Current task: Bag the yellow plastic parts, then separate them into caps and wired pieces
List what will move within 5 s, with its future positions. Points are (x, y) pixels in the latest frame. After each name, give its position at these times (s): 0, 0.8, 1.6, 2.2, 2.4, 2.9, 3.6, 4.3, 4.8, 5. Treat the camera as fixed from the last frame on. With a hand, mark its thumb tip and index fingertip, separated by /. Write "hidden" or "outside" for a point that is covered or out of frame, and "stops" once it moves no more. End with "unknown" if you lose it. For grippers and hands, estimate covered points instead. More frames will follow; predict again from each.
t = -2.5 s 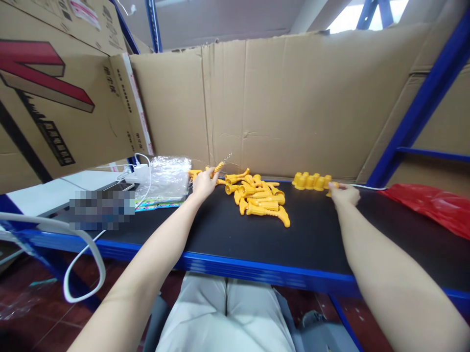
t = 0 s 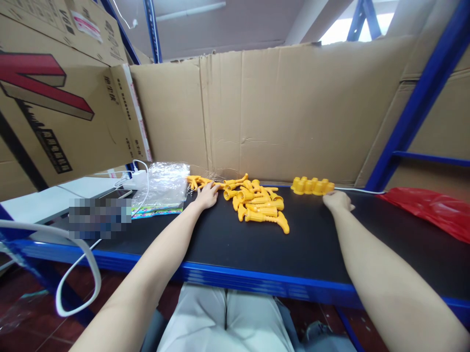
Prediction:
yellow T-handle corkscrew: hidden hidden (223, 185) (227, 173) (215, 173) (225, 180) (230, 188) (223, 181) (216, 180) (216, 176)
yellow plastic cap: hidden hidden (233, 183) (233, 162) (235, 163) (249, 179) (250, 187) (300, 178) (301, 190) (302, 190)
left hand: (217, 193)/(220, 186) (219, 193)/(218, 186) (221, 191)/(224, 191) (222, 183)/(222, 167) (228, 179)/(227, 163) (227, 182)/(236, 176) (232, 188)/(240, 182) (226, 183)/(226, 181) (218, 184)/(223, 181) (219, 183)/(220, 178)
right hand: (326, 197)/(325, 195) (240, 176)/(238, 171) (228, 186)/(228, 183) (236, 162)/(234, 162) (237, 161)/(241, 160) (258, 172)/(255, 179) (251, 190)/(248, 184) (296, 179)/(302, 180) (295, 197)/(304, 198) (297, 196)/(306, 199)

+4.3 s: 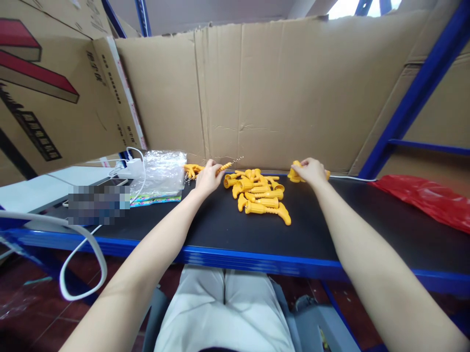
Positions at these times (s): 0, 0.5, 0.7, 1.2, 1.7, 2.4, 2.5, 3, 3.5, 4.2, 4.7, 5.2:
yellow T-handle corkscrew: (222, 167) (215, 166) (215, 162) (211, 165) (212, 173) stops
yellow plastic cap: (297, 166) (298, 178) (299, 178) (298, 179) hidden hidden hidden hidden hidden hidden hidden (297, 179)
yellow T-handle corkscrew: hidden hidden hidden hidden hidden hidden hidden (234, 175) (235, 153) (285, 148) (266, 158) (237, 163)
yellow plastic cap: hidden hidden hidden hidden hidden hidden hidden (248, 176) (245, 168) (285, 169) (282, 167) (253, 167)
left hand: (225, 171)/(224, 169) (216, 172)/(221, 169) (217, 172)/(218, 167) (219, 175)/(215, 165) (212, 184)/(213, 173) (215, 179)/(218, 173) (215, 180)/(216, 174) (236, 177)/(232, 175) (235, 152)/(233, 149) (277, 210)/(276, 194) (265, 181)/(261, 164) (240, 171)/(241, 161)
right hand: (293, 167)/(299, 168) (291, 185)/(300, 186) (294, 184)/(302, 186) (294, 184)/(300, 181) (276, 174)/(279, 175) (277, 177)/(279, 179) (277, 178)/(279, 179) (277, 178)/(279, 179) (263, 166)/(263, 171) (281, 157)/(279, 158) (274, 166)/(272, 165) (252, 169)/(250, 165)

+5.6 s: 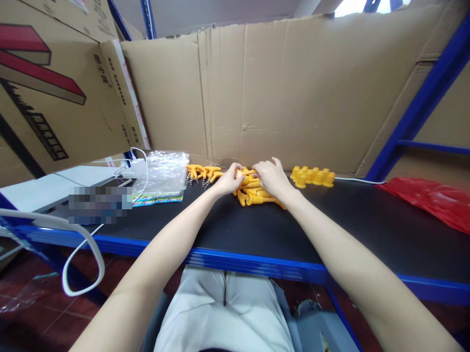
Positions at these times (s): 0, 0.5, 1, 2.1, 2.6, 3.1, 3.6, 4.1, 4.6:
yellow T-handle corkscrew: (240, 172) (241, 167) (240, 174) (229, 167) (215, 164) (209, 163) (214, 170) (214, 170) (208, 170)
yellow plastic cap: (255, 173) (257, 175) (256, 170) (316, 155) (324, 180) (314, 182) stops
left hand: (243, 177)/(243, 170) (241, 176)/(244, 165) (244, 175)/(239, 171) (229, 171)/(226, 167) (216, 171)/(221, 165) (212, 166)/(216, 158) (217, 176)/(219, 173) (220, 175)/(221, 172) (230, 182)/(232, 180)
right hand: (256, 172)/(253, 173) (256, 179)/(255, 177) (262, 169)/(257, 172) (310, 157)/(315, 152) (316, 183)/(322, 183) (309, 186)/(315, 183) (296, 178)/(301, 175) (261, 187)/(265, 189) (258, 193)/(256, 194)

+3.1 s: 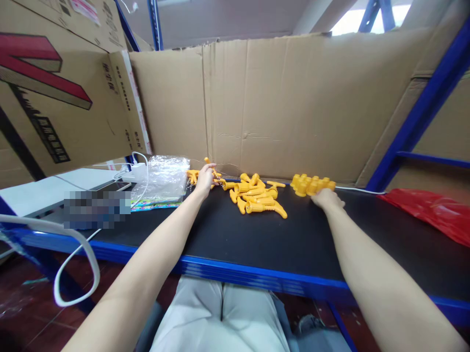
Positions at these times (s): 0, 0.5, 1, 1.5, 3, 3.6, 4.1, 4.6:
yellow T-handle corkscrew: hidden hidden hidden (229, 186) (233, 166) (234, 178) (241, 184) (233, 180)
yellow plastic cap: hidden hidden hidden (242, 188) (255, 177) (256, 182) (261, 174) (254, 184)
left hand: (213, 172)/(216, 165) (217, 182)/(219, 180) (220, 181)/(221, 179) (230, 188)/(232, 186) (231, 172)/(239, 155) (233, 182)/(237, 174) (248, 189)/(247, 196) (235, 181)/(232, 182)
right hand: (309, 195)/(315, 192) (296, 187)/(302, 183) (261, 195)/(265, 197) (258, 201)/(256, 201) (258, 174)/(255, 177) (256, 186)/(255, 182) (268, 171)/(261, 170) (250, 186)/(249, 182)

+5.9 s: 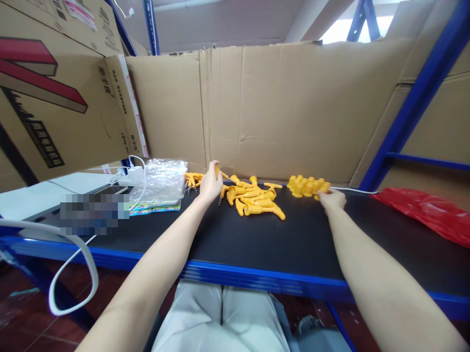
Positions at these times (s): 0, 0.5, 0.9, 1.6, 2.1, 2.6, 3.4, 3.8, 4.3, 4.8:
yellow T-handle corkscrew: (218, 172) (206, 163) (213, 179) (212, 181) (207, 181) (207, 181) (207, 181) hidden hidden hidden
yellow plastic cap: (323, 189) (324, 189) (320, 185) (315, 185) (311, 185) (317, 192) stops
yellow T-handle corkscrew: hidden hidden hidden hidden hidden hidden (260, 187) (261, 183) (230, 173) (228, 172)
yellow plastic cap: hidden hidden hidden hidden hidden hidden (278, 189) (280, 187) (248, 180) (248, 178)
left hand: (220, 174)/(220, 164) (211, 165)/(209, 161) (219, 185)/(219, 177) (222, 185)/(223, 181) (239, 183)/(238, 182) (242, 187)/(245, 186) (244, 185)/(247, 182) (238, 167)/(241, 164) (239, 178)/(239, 166) (228, 178)/(233, 167)
right hand: (319, 192)/(321, 188) (326, 191)/(324, 187) (320, 187)/(316, 184) (314, 184)/(309, 183) (308, 183)/(303, 182) (275, 189)/(270, 190) (268, 193)/(274, 195) (277, 183)/(276, 190) (251, 186)/(245, 176) (253, 184)/(246, 173)

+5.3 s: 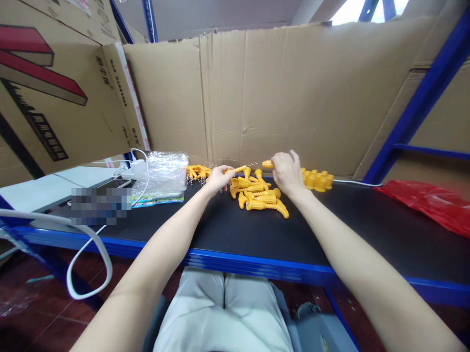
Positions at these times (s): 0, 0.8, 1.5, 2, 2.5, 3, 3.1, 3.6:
yellow T-handle corkscrew: (235, 171) (215, 163) (217, 169) (215, 171) (214, 176) stops
yellow plastic cap: (269, 164) (309, 178) (331, 185) stops
yellow corkscrew with cap: (247, 175) (247, 175) (247, 175) (247, 175) (246, 176) (244, 170) (245, 168) (249, 153)
left hand: (234, 173)/(235, 172) (220, 166)/(221, 162) (219, 176)/(223, 171) (222, 171)/(222, 170) (250, 181)/(250, 179) (249, 177)/(248, 175) (248, 177)/(249, 173) (243, 164)/(250, 156)

